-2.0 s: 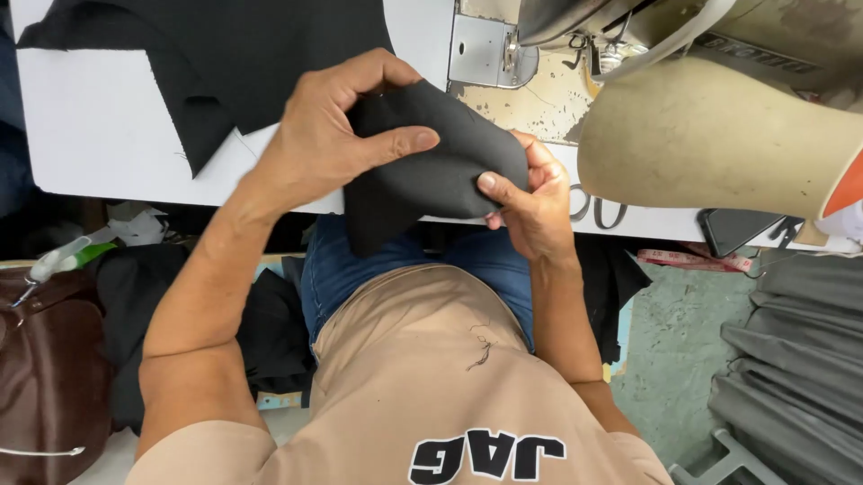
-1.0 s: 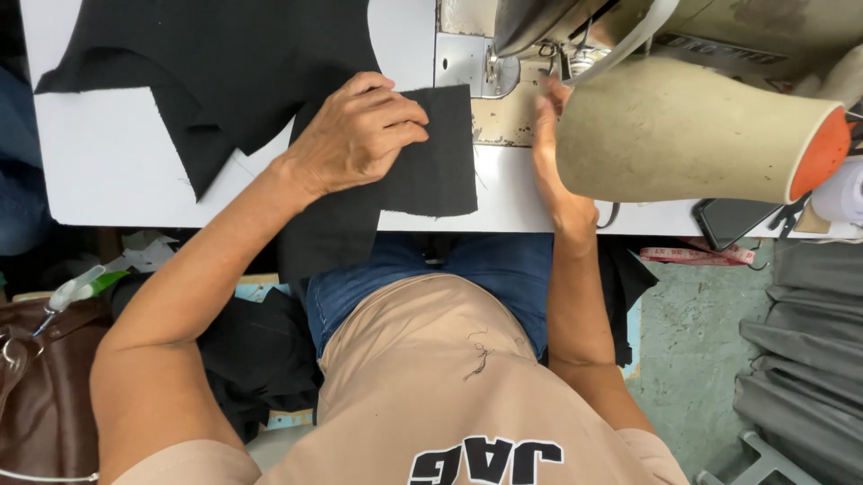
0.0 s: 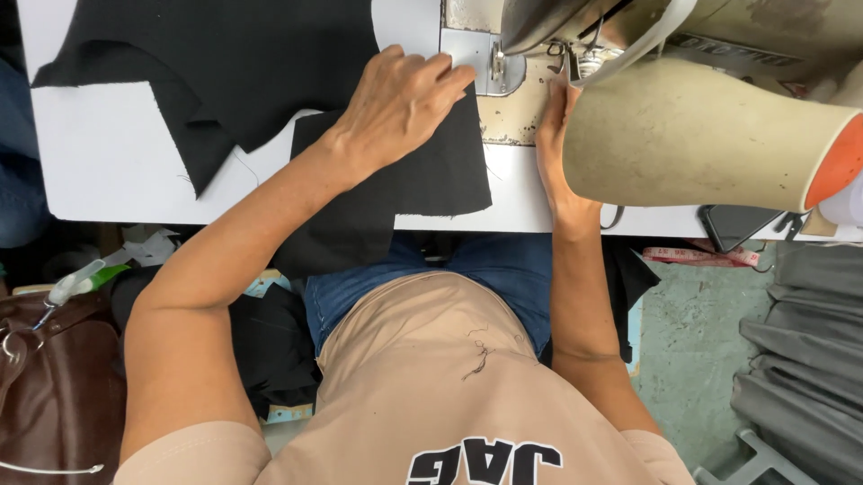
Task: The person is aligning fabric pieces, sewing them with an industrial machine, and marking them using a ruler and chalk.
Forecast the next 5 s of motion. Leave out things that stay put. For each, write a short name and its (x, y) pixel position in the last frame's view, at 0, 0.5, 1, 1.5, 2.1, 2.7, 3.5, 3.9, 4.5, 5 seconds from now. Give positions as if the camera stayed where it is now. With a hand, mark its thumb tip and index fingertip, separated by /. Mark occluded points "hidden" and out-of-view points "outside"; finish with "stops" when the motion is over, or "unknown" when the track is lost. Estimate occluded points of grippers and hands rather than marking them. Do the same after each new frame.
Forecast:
small black fabric piece: (384, 182) (385, 182) (410, 179) (436, 192) (358, 155) (381, 185) (381, 173) (381, 171) stops
left hand: (452, 76)/(452, 87) (449, 100)/(451, 106) (457, 88)/(463, 104) (459, 180)/(469, 92) (308, 89)/(311, 43) (434, 93)/(443, 105) (458, 78)/(457, 105) (464, 100)/(459, 107) (480, 106)/(464, 99) (485, 100)/(469, 100)
right hand: (558, 95)/(580, 88) (482, 151)/(494, 126) (546, 117)/(567, 97) (488, 133)/(489, 135) (463, 120)/(467, 111) (475, 146)/(480, 122) (489, 157)/(480, 129) (492, 162)/(481, 128) (488, 143)/(487, 124) (481, 132)/(481, 135)

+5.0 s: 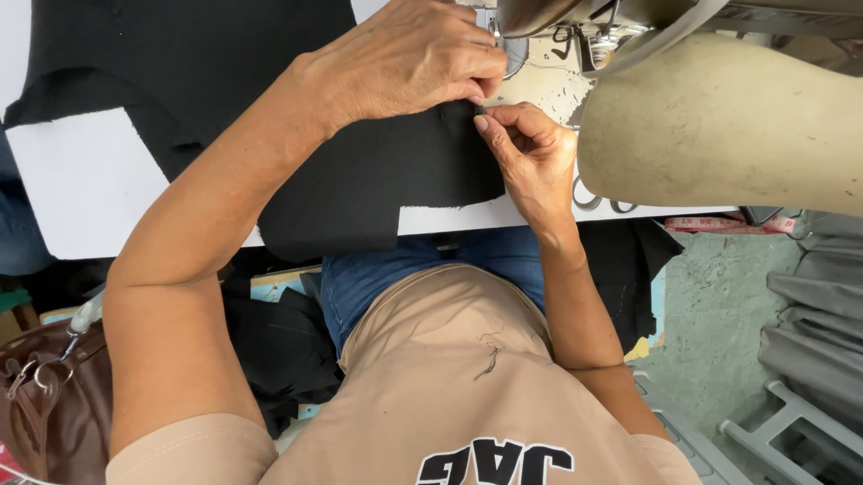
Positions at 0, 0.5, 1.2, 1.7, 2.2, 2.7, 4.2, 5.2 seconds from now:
small black fabric piece: (378, 168) (384, 163) (392, 161) (400, 165) (403, 166) (408, 160) (410, 181) (347, 223)
left hand: (483, 85)/(466, 88) (473, 88)/(466, 94) (494, 78)/(471, 80) (491, 53)/(473, 71) (492, 35)/(480, 64) (494, 28)/(485, 54) (479, 63)/(491, 79) (361, 138)/(372, 133)
right hand: (482, 121)/(482, 124) (483, 120)/(490, 123) (493, 109)/(493, 116) (500, 107)/(495, 111) (506, 112)/(500, 93) (507, 115)/(500, 95) (512, 120)/(497, 91) (407, 157)/(387, 131)

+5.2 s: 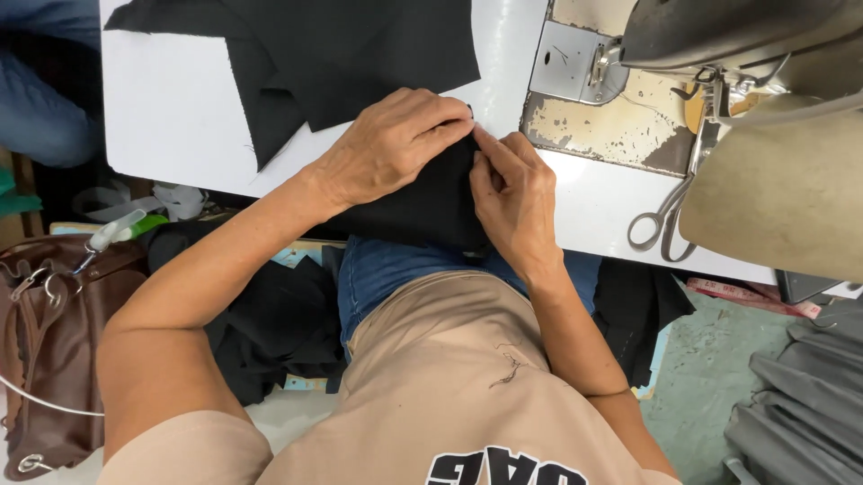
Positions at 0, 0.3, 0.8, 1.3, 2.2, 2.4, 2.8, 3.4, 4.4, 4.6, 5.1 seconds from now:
small black fabric piece: (411, 205) (417, 204) (421, 204) (422, 208) (425, 209) (428, 210) (442, 216) (453, 223) (447, 198) (447, 201) (434, 198)
left hand: (453, 125)/(465, 123) (454, 118)/(466, 121) (458, 121)/(471, 125) (478, 133)/(466, 129) (461, 126)/(467, 132) (456, 129)/(471, 135) (469, 135)/(472, 136) (480, 136)/(473, 141) (462, 111)/(461, 120) (462, 112)/(462, 117) (461, 98)/(462, 104)
right hand: (485, 155)/(474, 124) (477, 161)/(481, 128) (491, 170)/(480, 140) (490, 172)/(481, 139) (493, 175)/(482, 147) (499, 185)/(486, 162) (504, 192)/(490, 165) (506, 185)/(492, 165) (512, 186)/(493, 163) (510, 187)/(491, 164) (509, 179)/(484, 156)

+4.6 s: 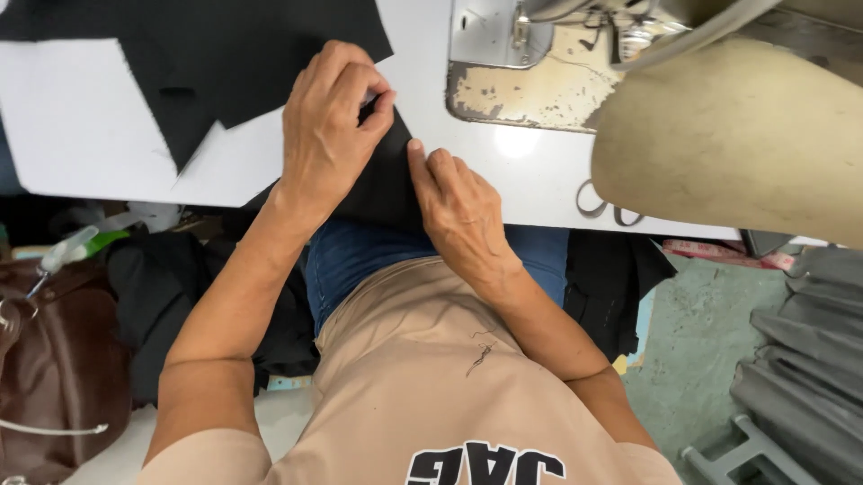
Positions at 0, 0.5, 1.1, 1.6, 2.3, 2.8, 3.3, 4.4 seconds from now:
small black fabric piece: (375, 186) (361, 185) (283, 178) (284, 171) (286, 169) (290, 166) (286, 166) (298, 156)
left hand: (378, 90)/(372, 95) (374, 75)/(369, 80) (374, 114)/(392, 116) (371, 116)/(395, 118) (392, 121)/(399, 115) (408, 115)/(396, 117) (385, 111)/(403, 121) (399, 145)/(408, 141)
right hand: (443, 164)/(416, 143) (438, 156)/(407, 135) (430, 137)/(408, 133) (432, 166)/(423, 143) (439, 169)/(421, 147) (440, 165)/(421, 145) (441, 168)/(420, 147) (452, 186)/(433, 174)

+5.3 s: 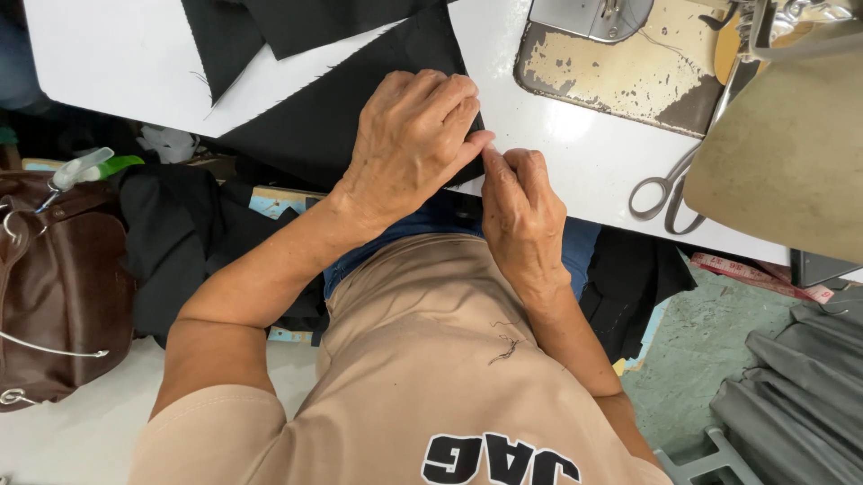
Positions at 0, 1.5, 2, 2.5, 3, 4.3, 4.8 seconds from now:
small black fabric piece: (348, 105) (352, 108) (363, 108) (460, 136) (469, 177) (485, 194) (523, 148)
left hand: (486, 116)/(460, 113) (494, 142)/(464, 109) (499, 154)/(476, 118) (527, 188)/(525, 158) (484, 118)/(487, 124) (526, 148)/(505, 151) (556, 84)/(556, 76)
right hand: (503, 162)/(490, 143) (503, 179)/(494, 164) (510, 174)/(506, 169) (538, 154)/(534, 147) (537, 161)/(533, 151) (535, 158)/(531, 158) (577, 92)/(577, 98)

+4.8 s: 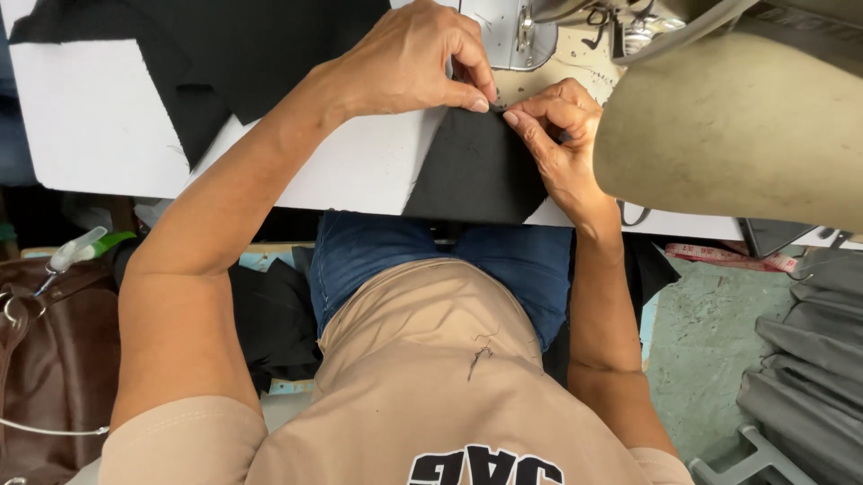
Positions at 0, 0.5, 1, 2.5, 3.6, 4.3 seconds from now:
small black fabric piece: (472, 168) (469, 161) (474, 157) (462, 169) (367, 126) (367, 120)
left hand: (488, 111)/(487, 104) (482, 56)/(478, 68) (478, 17)/(466, 59) (466, 58)/(478, 65) (494, 96)/(529, 57) (476, 105)/(533, 89)
right hand: (509, 114)/(510, 119) (514, 88)/(512, 85) (519, 87)/(510, 77) (520, 89)/(492, 65) (517, 121)/(516, 88) (554, 96)/(557, 78)

